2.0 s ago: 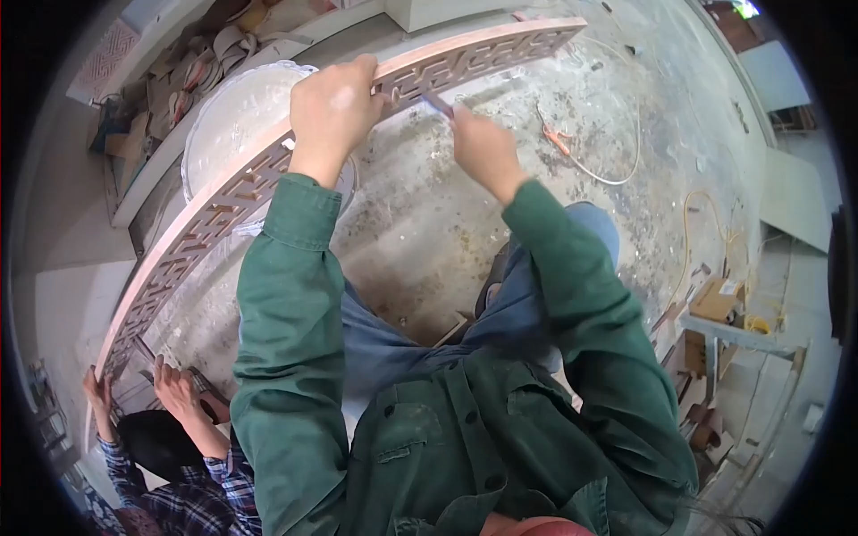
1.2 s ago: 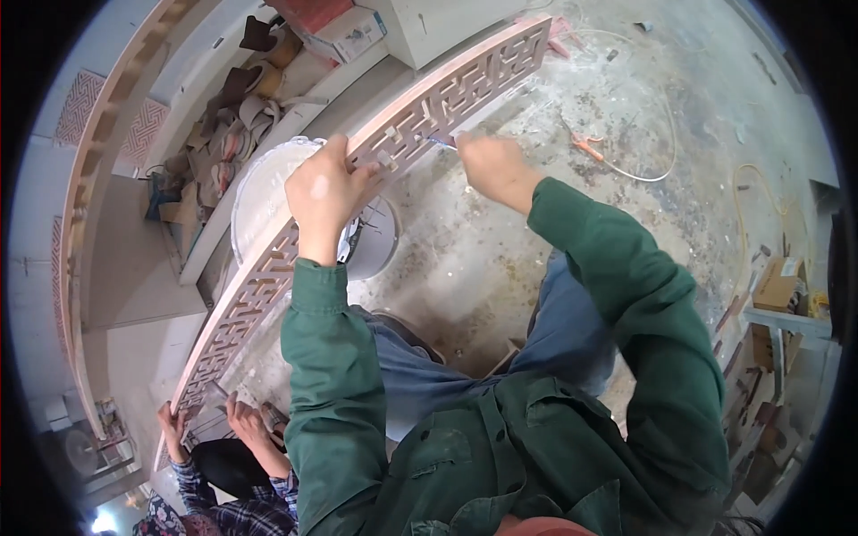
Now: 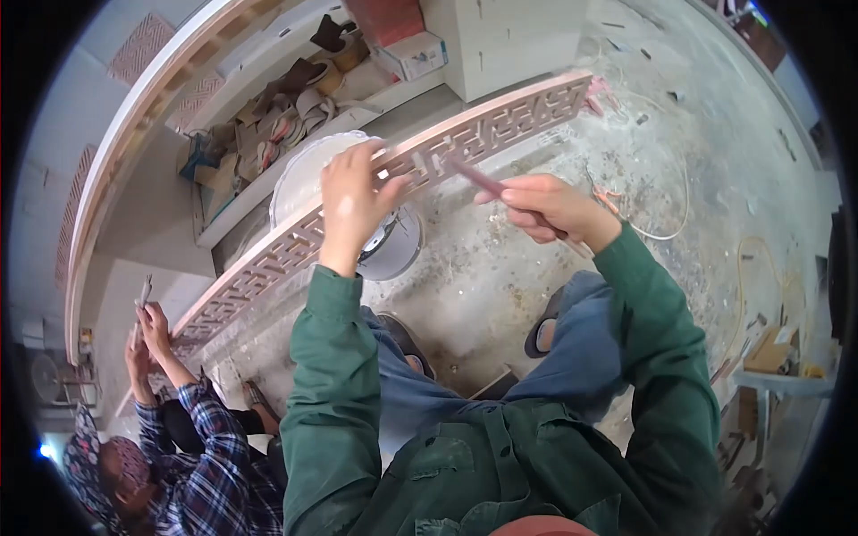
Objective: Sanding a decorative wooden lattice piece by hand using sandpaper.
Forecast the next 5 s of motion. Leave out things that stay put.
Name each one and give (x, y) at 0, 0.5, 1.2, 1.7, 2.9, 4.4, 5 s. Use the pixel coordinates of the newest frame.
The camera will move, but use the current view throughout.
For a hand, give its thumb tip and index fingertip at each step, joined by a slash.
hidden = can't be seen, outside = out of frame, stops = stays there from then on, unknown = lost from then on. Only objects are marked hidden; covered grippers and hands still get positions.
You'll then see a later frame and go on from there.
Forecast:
sandpaper-wrapped stick: (507, 196) (470, 222) (475, 224) (447, 235) (450, 216) (497, 177) (496, 170)
left hand: (402, 179)/(382, 146) (452, 201)/(461, 196) (457, 206)/(462, 204) (442, 230)/(447, 238) (451, 212)/(458, 217) (420, 170)/(391, 170) (418, 170)/(390, 170)
right hand: (504, 200)/(485, 211) (475, 213)/(452, 227) (489, 228)/(480, 243) (465, 234)/(457, 252) (478, 232)/(468, 201) (519, 195)/(502, 175) (519, 193)/(493, 167)

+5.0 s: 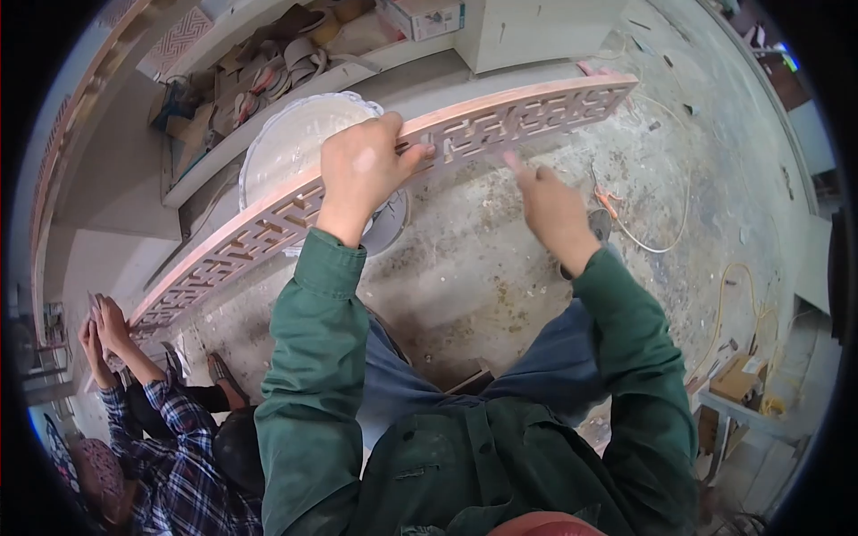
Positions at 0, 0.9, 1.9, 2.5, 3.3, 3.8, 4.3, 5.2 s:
sandpaper-wrapped stick: (512, 162) (526, 151) (510, 167) (503, 173) (491, 173) (502, 165) (519, 156) (510, 156)
left hand: (425, 153)/(391, 148) (442, 146)/(416, 135) (443, 148)/(417, 136) (431, 149)/(402, 140) (428, 151)/(396, 145) stops
right hand: (533, 194)/(509, 159) (543, 176)/(522, 145) (533, 181)/(509, 151) (517, 191)/(497, 164) (519, 194)/(495, 161) (516, 191)/(496, 156) (536, 182)/(515, 145) (522, 184)/(503, 147)

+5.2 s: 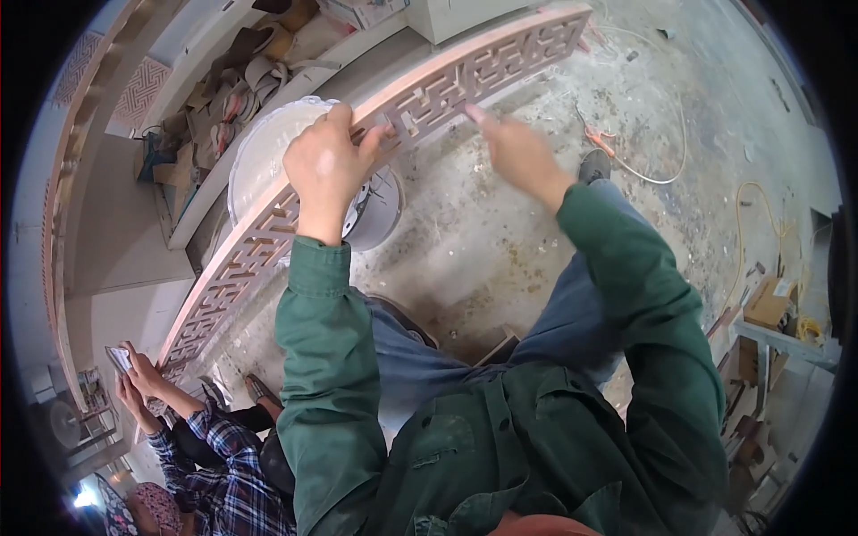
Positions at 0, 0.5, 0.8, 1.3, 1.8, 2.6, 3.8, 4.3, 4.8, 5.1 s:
sandpaper-wrapped stick: (476, 115) (476, 117) (480, 122) (462, 134) (490, 169) (486, 175) (488, 187) (508, 141) (473, 116) (468, 110)
left hand: (386, 133)/(348, 136) (382, 134)/(346, 136) (382, 134)/(348, 134) (382, 132)/(343, 136) (428, 140)/(413, 114) (463, 165)/(438, 106) (484, 152)/(414, 100) (497, 151)/(469, 122) (395, 108)/(367, 91) (400, 114)/(365, 120)
right hand: (496, 140)/(466, 108) (494, 148)/(465, 118) (501, 141)/(472, 113) (495, 150)/(464, 123) (513, 186)/(488, 170) (517, 190)/(492, 179) (509, 197)/(486, 186) (524, 159)/(503, 137) (506, 143)/(482, 111) (493, 128)/(477, 103)

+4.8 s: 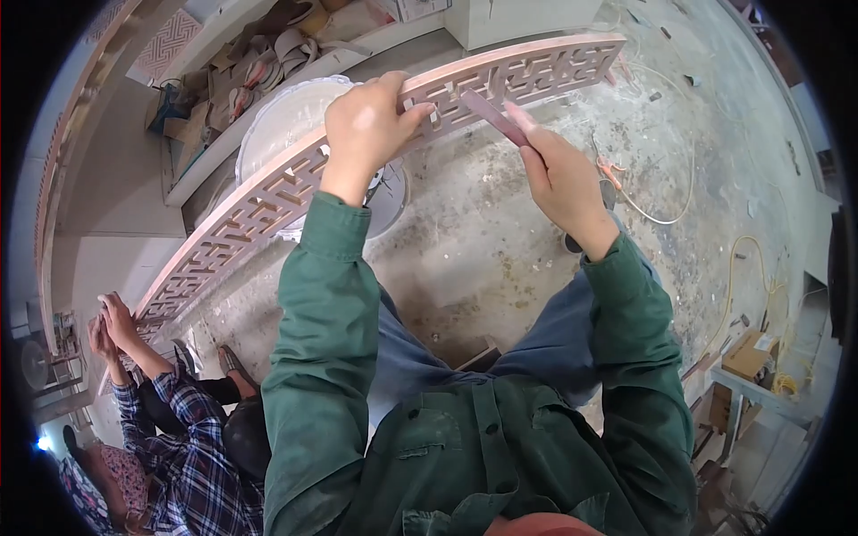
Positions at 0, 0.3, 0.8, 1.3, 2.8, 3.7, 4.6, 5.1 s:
sandpaper-wrapped stick: (501, 123) (498, 116) (472, 131) (474, 119) (464, 115) (482, 112) stops
left hand: (428, 100)/(404, 78) (430, 108)/(396, 107) (437, 110)/(410, 103) (440, 107)/(410, 101) (433, 110)/(412, 104) (440, 108)/(416, 101) (445, 103)/(413, 99) (446, 108)/(423, 102)
right hand: (528, 155)/(510, 120) (518, 138)/(508, 112) (481, 169)/(479, 120) (491, 150)/(480, 111) (482, 154)/(472, 118) (483, 133)/(482, 103) (478, 130)/(475, 110) (487, 134)/(478, 108)

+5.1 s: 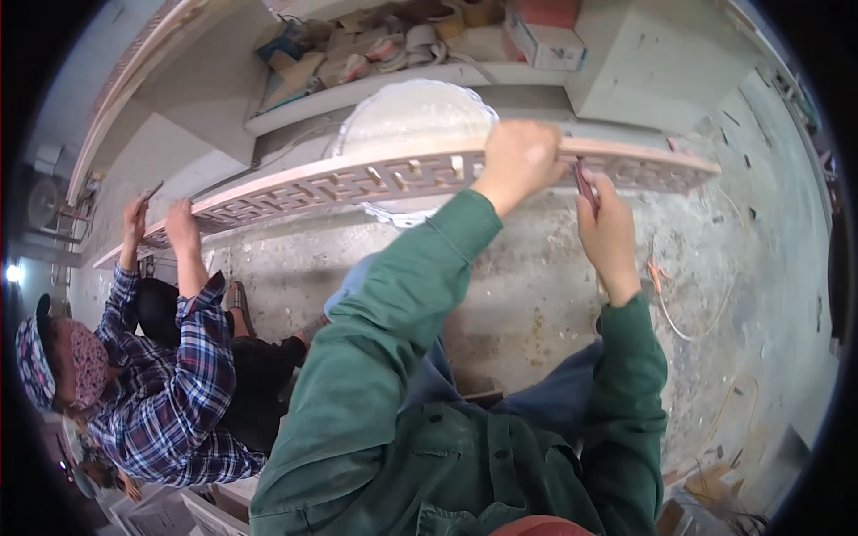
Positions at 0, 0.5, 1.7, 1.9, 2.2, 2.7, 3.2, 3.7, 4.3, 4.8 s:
sandpaper-wrapped stick: (586, 189) (596, 196) (590, 184) (591, 185) (594, 196) (586, 179) (589, 194) (591, 180) (580, 180) (576, 235)
left hand: (560, 167)/(545, 154) (562, 167)/(552, 154) (505, 150)/(483, 113) (528, 171)/(507, 149) (533, 173)/(513, 153) (537, 163)/(520, 149) (534, 166)/(519, 152) (541, 162)/(521, 151) (532, 167)/(509, 151) (524, 165)/(499, 148)
right hand: (585, 203)/(587, 179) (601, 216)/(598, 186) (593, 199)/(591, 172) (592, 201)/(590, 176) (594, 207)/(592, 180) (586, 189)/(585, 165) (589, 205)/(588, 179) (586, 190)/(584, 167) (579, 207)/(582, 180) (581, 259)/(579, 230)

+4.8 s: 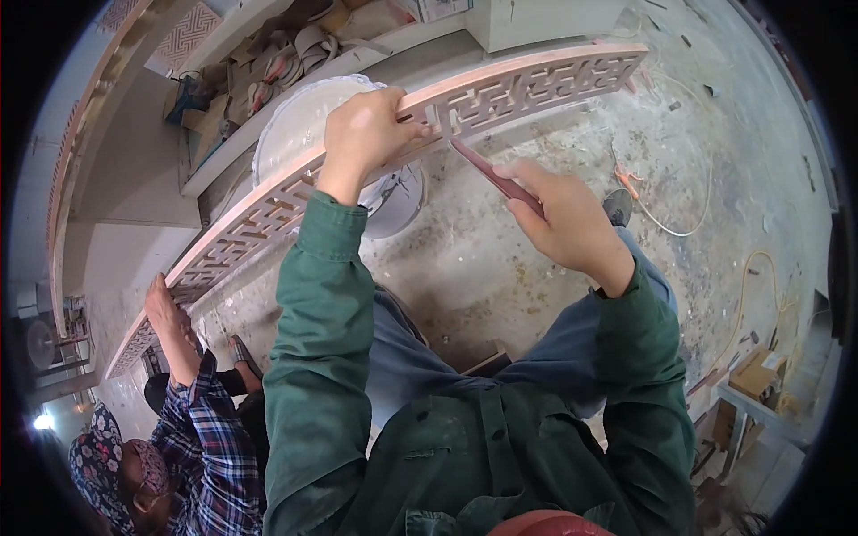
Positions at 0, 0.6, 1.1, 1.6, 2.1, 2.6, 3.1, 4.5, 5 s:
sandpaper-wrapped stick: (503, 181) (476, 151) (461, 145) (456, 142) (456, 144) (473, 167) (465, 153) (485, 199) (446, 194)
left hand: (426, 127)/(394, 121) (419, 133)/(402, 118) (408, 127)/(399, 115) unknown
right hand: (519, 205)/(504, 175) (487, 177)/(480, 146) (463, 161)/(459, 139) (461, 157)/(454, 129) (465, 163)/(463, 139) (477, 183)/(477, 162) (473, 175)/(466, 153) (491, 228)/(490, 202) (448, 197)/(447, 173)

